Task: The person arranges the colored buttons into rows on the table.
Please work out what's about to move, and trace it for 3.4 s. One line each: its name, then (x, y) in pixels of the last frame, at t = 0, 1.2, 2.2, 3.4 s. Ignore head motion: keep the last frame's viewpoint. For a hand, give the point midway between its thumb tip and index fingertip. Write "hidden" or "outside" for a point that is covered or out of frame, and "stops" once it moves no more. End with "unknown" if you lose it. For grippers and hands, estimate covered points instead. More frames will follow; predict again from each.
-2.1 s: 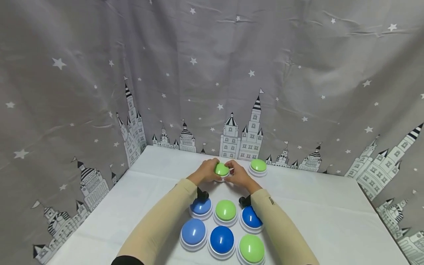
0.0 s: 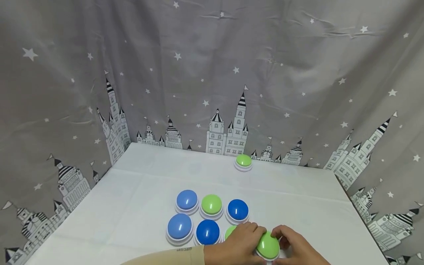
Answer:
green button with white base: (244, 161) (244, 161) (247, 164) (266, 203)
left hand: (259, 247) (230, 170) (236, 165) (251, 204)
right hand: (263, 247) (248, 175) (243, 167) (264, 207)

